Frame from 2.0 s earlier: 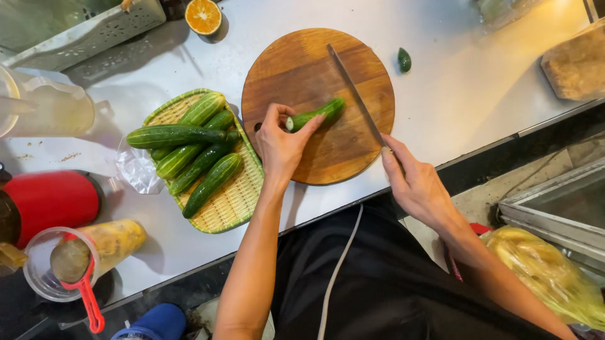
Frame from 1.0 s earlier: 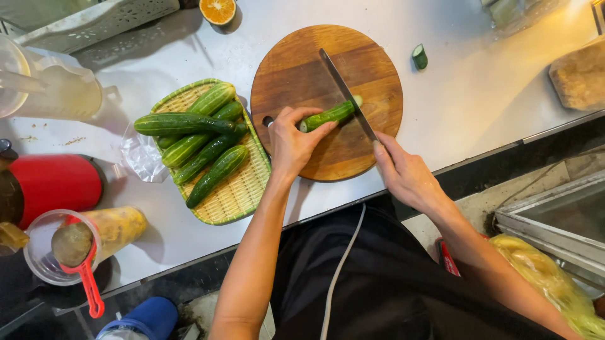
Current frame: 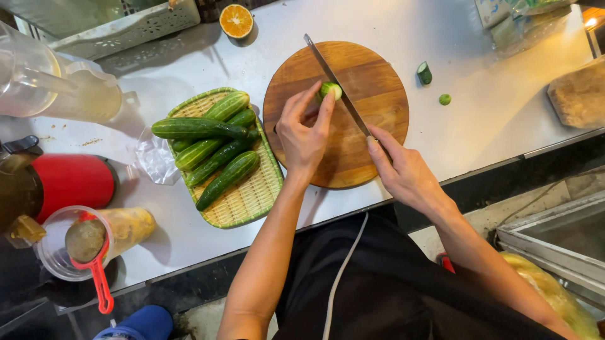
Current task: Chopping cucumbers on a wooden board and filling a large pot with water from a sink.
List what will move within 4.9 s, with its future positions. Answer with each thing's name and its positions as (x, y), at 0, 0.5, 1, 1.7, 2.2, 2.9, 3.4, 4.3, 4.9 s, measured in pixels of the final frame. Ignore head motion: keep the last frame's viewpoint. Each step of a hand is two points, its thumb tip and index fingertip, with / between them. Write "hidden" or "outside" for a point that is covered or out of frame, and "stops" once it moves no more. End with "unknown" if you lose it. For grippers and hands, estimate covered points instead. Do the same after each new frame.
long kitchen knife: (345, 98) (352, 97) (350, 101) (353, 112) (344, 105) (346, 117) (344, 116) (341, 119) (372, 106)
short green cucumber: (330, 92) (333, 98) (332, 97) (333, 95) (336, 97) (332, 89) (334, 88) (348, 89) (370, 91)
plump green cucumber: (228, 178) (228, 178) (228, 178) (228, 178) (228, 178) (228, 178) (228, 178) (228, 178) (280, 182)
left hand: (334, 96)/(320, 82) (337, 105)/(320, 93) (334, 104)/(317, 89) (336, 102)/(317, 87) (338, 103)/(321, 88) (331, 97)/(317, 87) (329, 97)/(318, 86) (174, 139)/(176, 121) (288, 198)/(273, 163)
right hand: (370, 143)/(360, 127) (377, 153)/(369, 133) (373, 154)/(364, 134) (379, 167)/(370, 145) (360, 151)/(354, 133) (367, 157)/(360, 143) (362, 154)/(356, 141) (367, 154)/(358, 149) (389, 142)/(382, 139)

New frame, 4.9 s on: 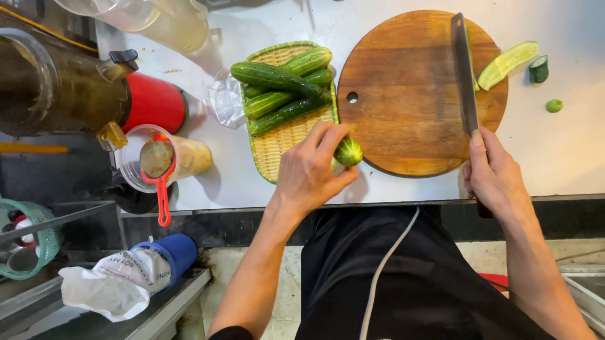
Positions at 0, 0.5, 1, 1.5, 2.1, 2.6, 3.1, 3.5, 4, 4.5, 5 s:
long kitchen knife: (468, 94) (463, 94) (455, 98) (447, 94) (456, 104) (451, 104) (442, 101) (451, 94) (444, 81) (434, 84) (433, 91)
short green cucumber: (474, 76) (463, 62) stops
plump green cucumber: (346, 151) (415, 96) (408, 94) (407, 97) (404, 88) (397, 99) (395, 101) (413, 81) (417, 73) stops
left hand: (352, 169)/(349, 129) (408, 114)/(401, 89) (407, 110)/(405, 85) (406, 111)/(406, 86) (411, 90)/(384, 74) (399, 103)/(387, 90) (397, 107)/(387, 93) (433, 93)/(420, 64) (420, 78)/(409, 61) (418, 79)/(405, 64) (419, 81)/(405, 69)
right hand: (476, 138)/(466, 134) (472, 150)/(465, 140) (467, 152)/(457, 140) (457, 142)/(445, 136) (468, 157)/(456, 146) (462, 156)/(453, 143) (453, 149)/(440, 141) (463, 150)/(453, 136) (463, 151)/(455, 124) (456, 152)/(446, 124) (455, 157)/(445, 134)

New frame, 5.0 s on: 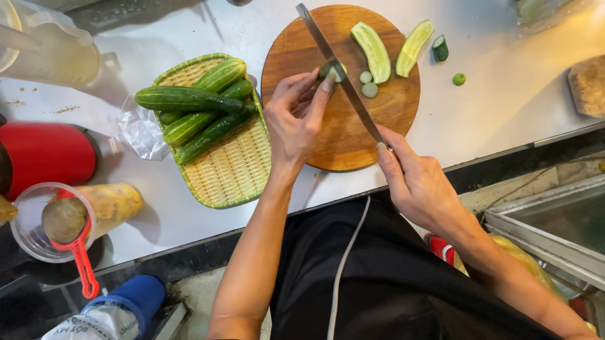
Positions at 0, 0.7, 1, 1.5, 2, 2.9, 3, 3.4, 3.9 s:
long kitchen knife: (348, 89) (349, 110) (340, 108) (369, 84) (333, 115) (369, 94) (366, 95) (363, 99) (358, 101)
plump green cucumber: (332, 73) (334, 71) (332, 68) (322, 68) (321, 76) (365, 45) stops
slender dark cucumber: (211, 137) (211, 137) (211, 137) (211, 137) (232, 122) (329, 103) stops
long cucumber half: hidden hidden hidden (392, 30) (409, 26) stops
left hand: (332, 81)/(318, 70) (331, 81)/(320, 69) (327, 82)/(316, 71) (289, 66)/(283, 56) (234, 143)/(211, 126) (326, 120)/(329, 92) (326, 119)/(329, 93) (328, 120)/(328, 93) (330, 116)/(326, 86)
right hand: (381, 151)/(369, 128) (371, 157)/(366, 138) (360, 147)/(354, 137) (390, 136)/(382, 129) (363, 151)/(355, 138) (388, 145)/(380, 131) (387, 147)/(381, 133) (384, 150)/(377, 137) (378, 145)/(367, 133)

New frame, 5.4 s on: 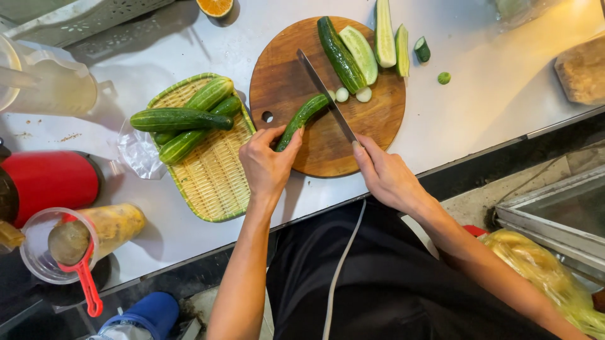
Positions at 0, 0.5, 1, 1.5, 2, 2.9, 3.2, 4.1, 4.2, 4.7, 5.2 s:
long kitchen knife: (334, 108) (355, 107) (317, 105) (321, 102) (299, 114) (298, 110) (296, 114) (324, 115) (324, 105) (319, 105) (315, 119)
slender dark cucumber: (302, 118) (313, 93) (308, 87) (312, 85) (310, 82) (308, 77) (305, 76) (313, 76) (320, 77) (310, 72) (309, 75)
left hand: (301, 132)/(287, 127) (319, 106)/(299, 88) (314, 103)/(300, 72) (312, 98)/(298, 76) (312, 97)/(299, 78) (307, 89)/(297, 74) (306, 86)/(295, 72) (313, 84)/(303, 71) (318, 86)/(307, 73) (306, 83)/(298, 70) (320, 79)/(312, 48)
right hand: (353, 149)/(344, 138) (379, 149)/(370, 138) (359, 144)/(346, 127) (372, 147)/(358, 123) (363, 157)/(351, 129) (362, 162)/(350, 133) (362, 163)/(350, 135) (365, 165)/(354, 140) (361, 152)/(351, 130) (351, 148)/(342, 129) (352, 156)/(349, 133)

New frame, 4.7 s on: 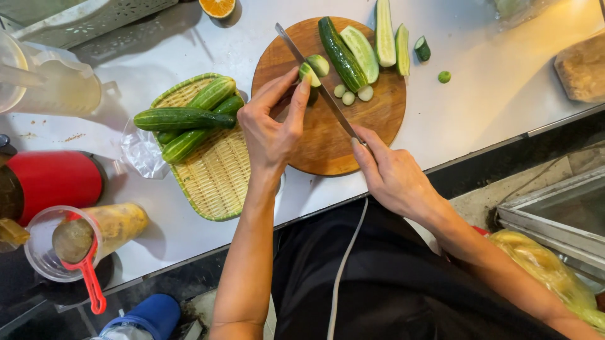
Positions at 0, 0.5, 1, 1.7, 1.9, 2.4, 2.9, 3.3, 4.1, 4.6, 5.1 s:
long kitchen knife: (326, 96) (322, 110) (319, 116) (487, 87) (521, 59) (508, 11) (508, 11) (508, 11) (508, 11) hidden hidden
slender dark cucumber: (313, 71) (312, 74) (312, 77) (302, 84) (306, 111) (298, 80) (298, 80) (298, 80) (298, 80) (298, 80) hidden
dark cucumber end piece: (422, 49) (422, 49) (422, 49) (422, 49) (422, 49) (422, 49) (422, 49) (422, 49) (421, 110) (299, 253) outside
small round cucumber tip: (443, 76) (443, 76) (443, 76) (443, 76) (443, 76) (443, 76) (436, 88) (448, 42) (417, 119) hidden hidden
left hand: (309, 81)/(302, 68) (323, 78)/(315, 46) (326, 80)/(317, 50) (297, 38)/(281, 24) (323, 54)/(315, 42) (370, 102)/(348, 93) (379, 101)/(362, 100) (358, 119)/(357, 110) (363, 137)/(357, 128) (319, 167)/(308, 154) outside
right hand: (354, 145)/(345, 127) (355, 154)/(352, 131) (350, 152)/(346, 132) (454, 149)/(451, 128) (467, 126)/(489, 99) (451, 86)/(458, 68) (430, 93)/(432, 86) (443, 46)/(442, 42) (426, 96)/(407, 88) (307, 89)/(299, 101) (205, 271)/(199, 280)

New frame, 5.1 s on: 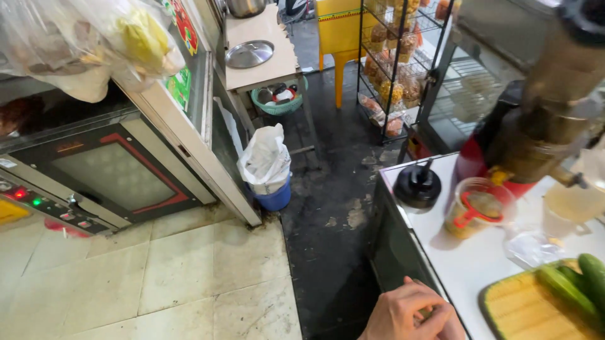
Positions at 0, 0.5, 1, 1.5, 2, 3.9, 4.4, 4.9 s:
dark cucumber end piece: (360, 264) (281, 190) (251, 136) hidden hidden hidden hidden hidden
left hand: (442, 314)/(441, 304) (212, 206)/(216, 203) (200, 209)/(202, 211) (212, 174)/(217, 171) (276, 236)/(284, 241) outside outside outside
right hand: (424, 277)/(412, 269) (285, 183)/(280, 183) (264, 133)/(264, 142) (291, 118)/(286, 123) (403, 219)/(401, 216) unknown

